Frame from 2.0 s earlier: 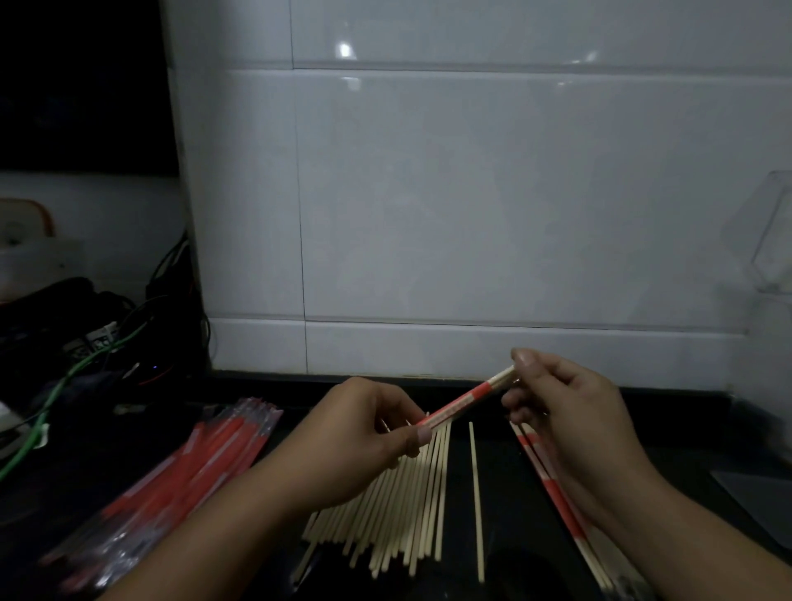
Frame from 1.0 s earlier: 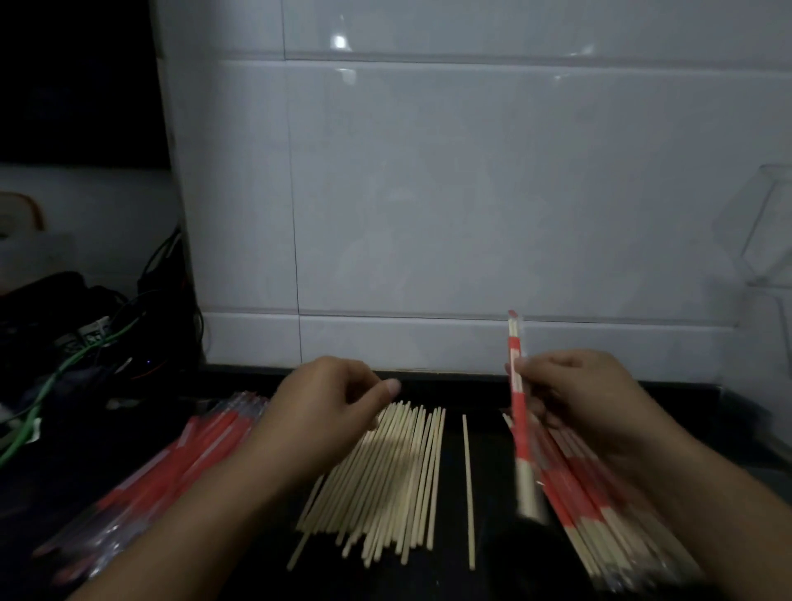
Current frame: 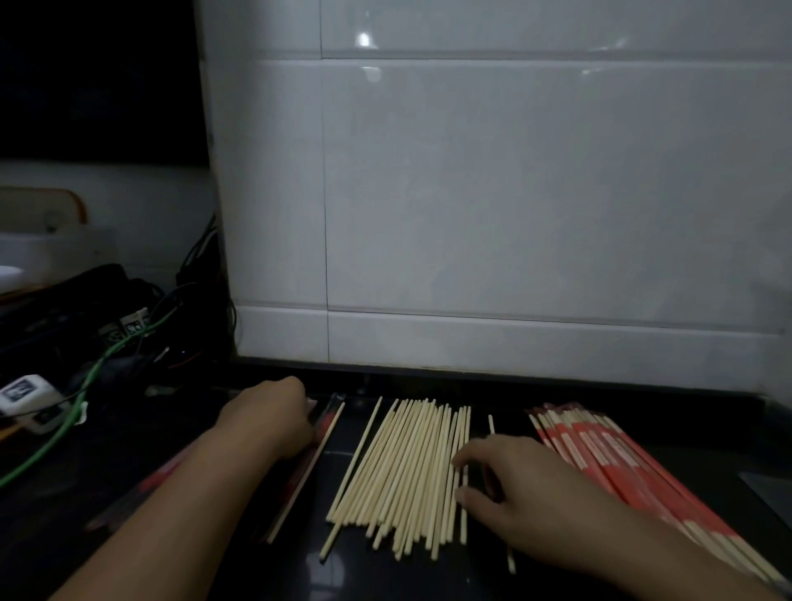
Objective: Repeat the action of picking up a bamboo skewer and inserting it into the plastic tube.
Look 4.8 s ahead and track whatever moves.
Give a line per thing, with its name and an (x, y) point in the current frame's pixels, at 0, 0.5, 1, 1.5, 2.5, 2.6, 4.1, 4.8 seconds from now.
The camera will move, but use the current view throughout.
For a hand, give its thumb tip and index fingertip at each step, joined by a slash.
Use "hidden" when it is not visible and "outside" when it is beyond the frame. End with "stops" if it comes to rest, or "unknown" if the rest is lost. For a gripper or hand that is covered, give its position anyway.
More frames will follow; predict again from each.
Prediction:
red and clear plastic sleeve: hidden hidden (383, 368) (386, 350) (394, 373) (365, 397) (437, 390) (437, 390)
bamboo skewer: (500, 492) (491, 482) (501, 490) (499, 395) (534, 359) (526, 362) (550, 367) (452, 389)
left hand: (319, 424)/(301, 416) (334, 416)/(318, 417) (365, 337)/(377, 336) (359, 332)/(366, 331) (485, 399)/(476, 340) (494, 424)/(504, 380) (442, 395)/(441, 408) (442, 392)/(438, 408)
right hand: (444, 479)/(436, 448) (467, 468)/(451, 429) (484, 491)/(449, 433) (497, 420)/(481, 408) (489, 396)/(487, 390) (483, 406)/(478, 395) (638, 316)/(591, 347) (535, 380)/(525, 333)

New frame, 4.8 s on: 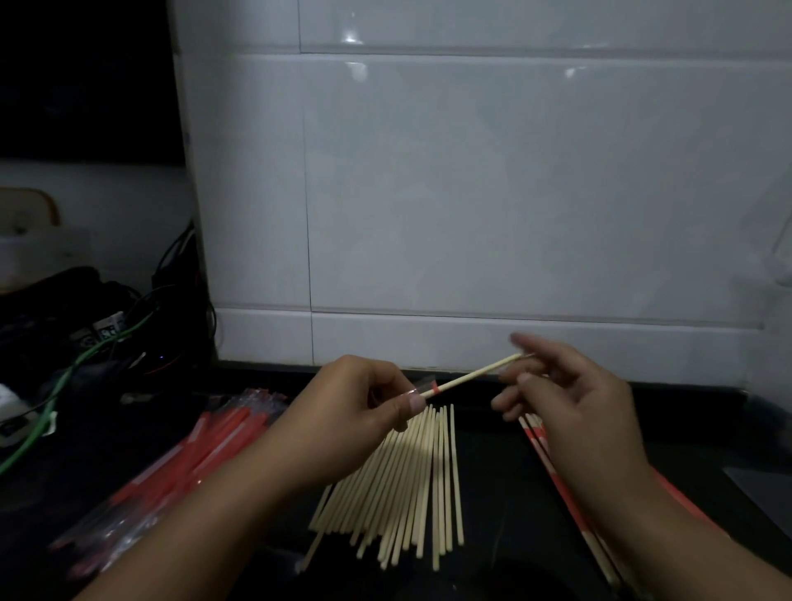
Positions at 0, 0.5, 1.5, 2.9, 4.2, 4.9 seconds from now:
bamboo skewer: hidden hidden (502, 473) (496, 507) (550, 346) (465, 385)
right hand: (520, 379)/(509, 332) (476, 414)/(461, 350) (508, 478)/(523, 472) (473, 463)/(490, 497) (553, 335)/(537, 349) (481, 383)/(477, 364)

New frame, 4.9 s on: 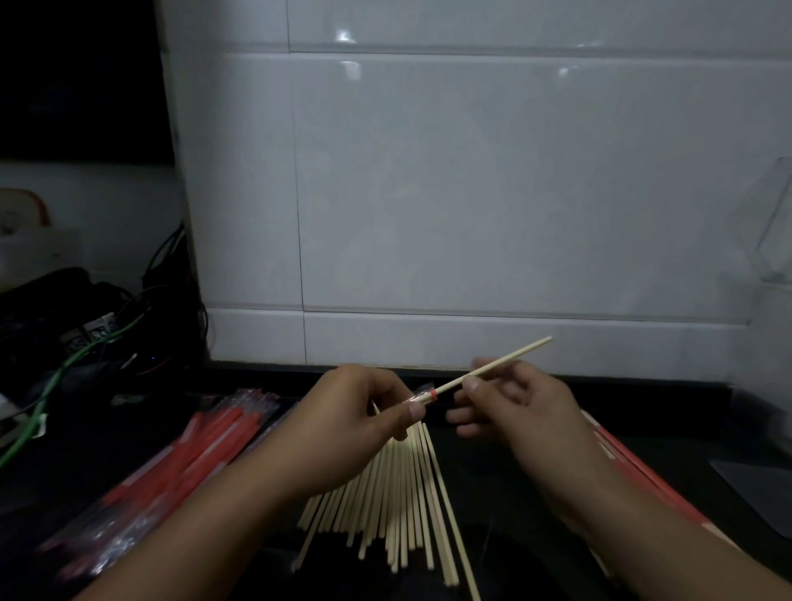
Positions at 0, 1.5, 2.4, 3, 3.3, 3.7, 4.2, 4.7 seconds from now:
red and clear plastic sleeve: (420, 398) (432, 426) (538, 411) hidden hidden hidden hidden hidden
bamboo skewer: hidden (432, 428) (535, 411) hidden hidden hidden hidden hidden
bamboo skewer: (455, 383) (432, 423) (541, 411) hidden hidden hidden hidden hidden
bamboo skewer: hidden hidden hidden (317, 430) (329, 475) (336, 479) (336, 479) hidden
red and clear plastic sleeve: hidden hidden hidden hidden hidden (253, 456) (308, 397) (391, 349)
bamboo skewer: (449, 508) (449, 508) (449, 508) (449, 508) (458, 505) (478, 495) (481, 480) (504, 398)
left hand: (426, 403)/(423, 417) (426, 429)/(430, 434) (407, 372)/(406, 388) (307, 433)/(300, 425) (333, 425)/(337, 436) (294, 396)/(268, 405) (334, 380)/(296, 409) (379, 347)/(395, 322)
right hand: (472, 380)/(468, 362) (530, 347)/(534, 325) (523, 364)/(517, 368) (472, 411)/(495, 420) (433, 481)/(462, 494) (456, 478)/(486, 489) (466, 472)/(506, 485) (490, 383)/(483, 359)

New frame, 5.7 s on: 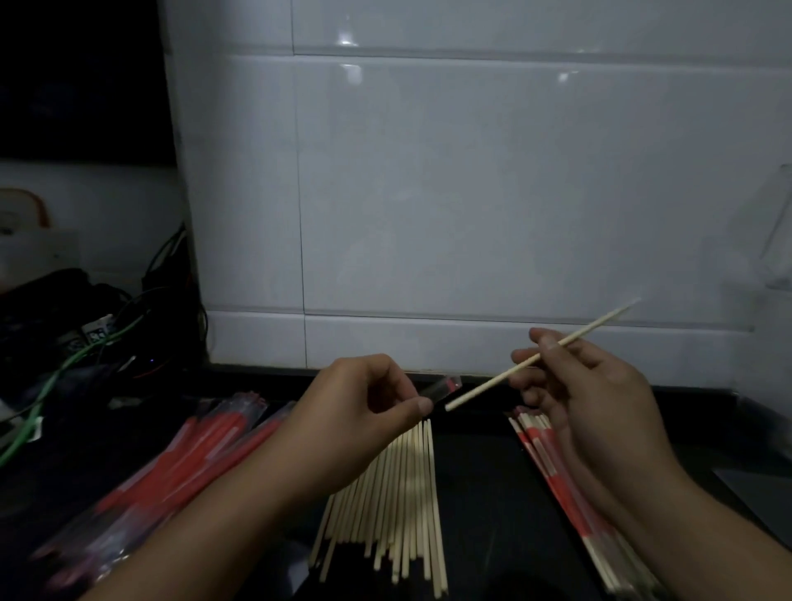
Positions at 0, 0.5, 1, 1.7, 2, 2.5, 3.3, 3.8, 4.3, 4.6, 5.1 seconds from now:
red and clear plastic sleeve: (429, 393) (416, 383) (430, 393) (432, 397) (425, 396) (407, 382) (403, 386) (403, 384) (418, 397) (432, 406) (437, 417)
bamboo skewer: (542, 354) (560, 330) (560, 341) (488, 376) (459, 382) (416, 375) (413, 381) (413, 380) (428, 394) (440, 405) (449, 414)
bamboo skewer: hidden hidden hidden hidden hidden hidden (424, 514) (435, 494) (583, 327) (549, 345) (528, 355)
left hand: (431, 400)/(421, 405) (409, 388)/(418, 389) (432, 399)/(431, 406) (438, 402)/(438, 407) (431, 396)/(430, 403) (409, 380)/(409, 390) (407, 383)/(404, 396) (405, 382)/(404, 394) (421, 396)/(418, 406) (435, 407)/(432, 415) (445, 417)/(439, 426)
right hand: (540, 340)/(525, 334) (530, 337)/(508, 345) (557, 329)/(526, 347) (476, 377)/(468, 357) (554, 356)/(545, 308) (445, 502)/(420, 497) (428, 537)/(398, 545) (438, 529)/(409, 515) (633, 298)/(697, 248) (610, 310)/(658, 263) (579, 321)/(625, 268)

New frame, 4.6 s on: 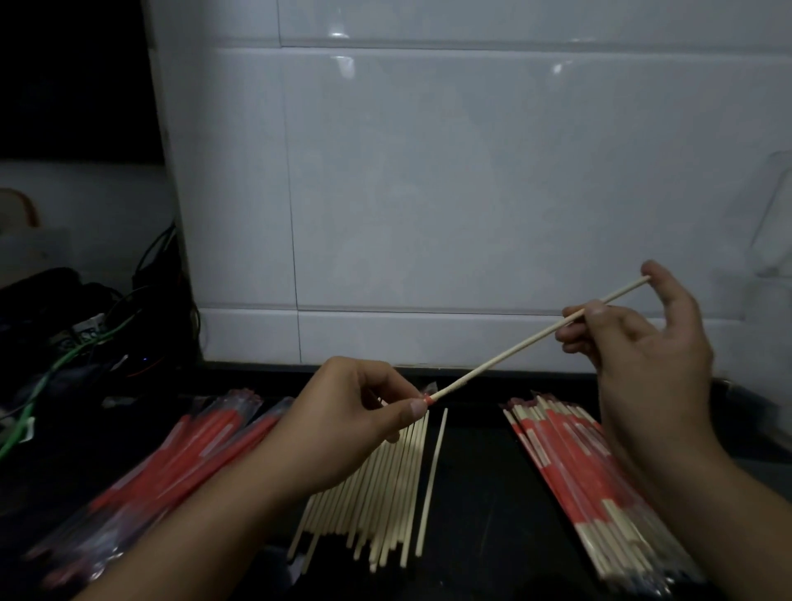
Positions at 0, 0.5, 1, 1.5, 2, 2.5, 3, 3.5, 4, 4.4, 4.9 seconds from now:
red and clear plastic sleeve: (424, 399) (425, 410) (417, 402) (417, 407) (418, 410) (417, 414) (418, 412) (425, 417) (437, 422) (502, 409) (565, 463)
bamboo skewer: (432, 398) (441, 406) (427, 403) (421, 409) (422, 412) (420, 415) (420, 414) (426, 420) (438, 425) (503, 408) (568, 465)
bamboo skewer: (541, 336) (519, 346) (426, 398) (420, 404) (420, 407) (419, 410) (419, 409) (423, 415) (435, 422) (498, 408) (564, 465)
left hand: (427, 399)/(424, 407) (437, 409)/(432, 418) (428, 401)/(427, 409) (426, 406)/(424, 410) (426, 409)/(427, 414) (429, 409)/(429, 411) (432, 408)/(431, 412) (431, 419)/(430, 429) (443, 422)/(446, 428) (440, 391)/(432, 412) (291, 412)/(279, 403)
right hand: (600, 300)/(648, 252) (570, 312)/(614, 258) (442, 410)/(421, 379) (483, 374)/(471, 374) (481, 387)/(469, 387) (494, 371)/(489, 358) (492, 356)/(474, 372) (521, 340)/(508, 361) (514, 335)/(486, 351) (493, 366)/(487, 392) (527, 406)/(536, 397)

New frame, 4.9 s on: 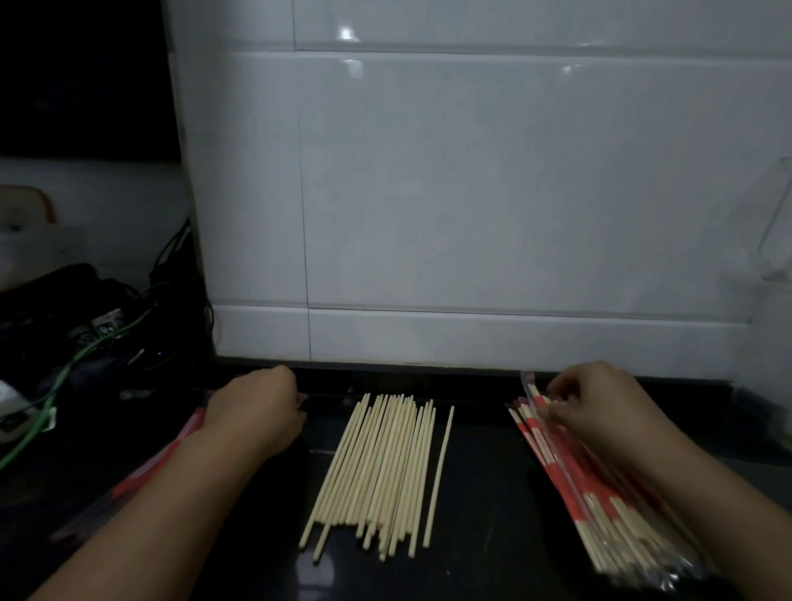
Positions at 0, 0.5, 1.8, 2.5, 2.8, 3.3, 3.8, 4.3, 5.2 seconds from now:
red and clear plastic sleeve: hidden (293, 402) (423, 393) (429, 391) (422, 384) (405, 372) (406, 372) (418, 382) (425, 393)
bamboo skewer: (439, 475) (438, 477) (550, 348) (482, 369) (424, 388) (407, 375) (408, 375) (419, 384) (426, 395)
bamboo skewer: hidden hidden (425, 482) (425, 482) (425, 482) (425, 482) (426, 482) (533, 354) (530, 356)
left hand: (303, 407)/(291, 398) (288, 403)/(274, 408) (420, 390)/(422, 397) (427, 390)/(431, 397) (420, 384)/(422, 391) (400, 372)/(402, 382) (401, 372)/(403, 379) (413, 381)/(417, 389) (423, 391)/(425, 399)
right hand: (534, 405)/(543, 396) (447, 485)/(414, 493) (603, 323)/(632, 287) (559, 334)/(567, 302) (444, 431)/(431, 360) (415, 554)/(397, 551) (417, 539)/(401, 540) (611, 300)/(606, 297) (627, 315)/(622, 311)

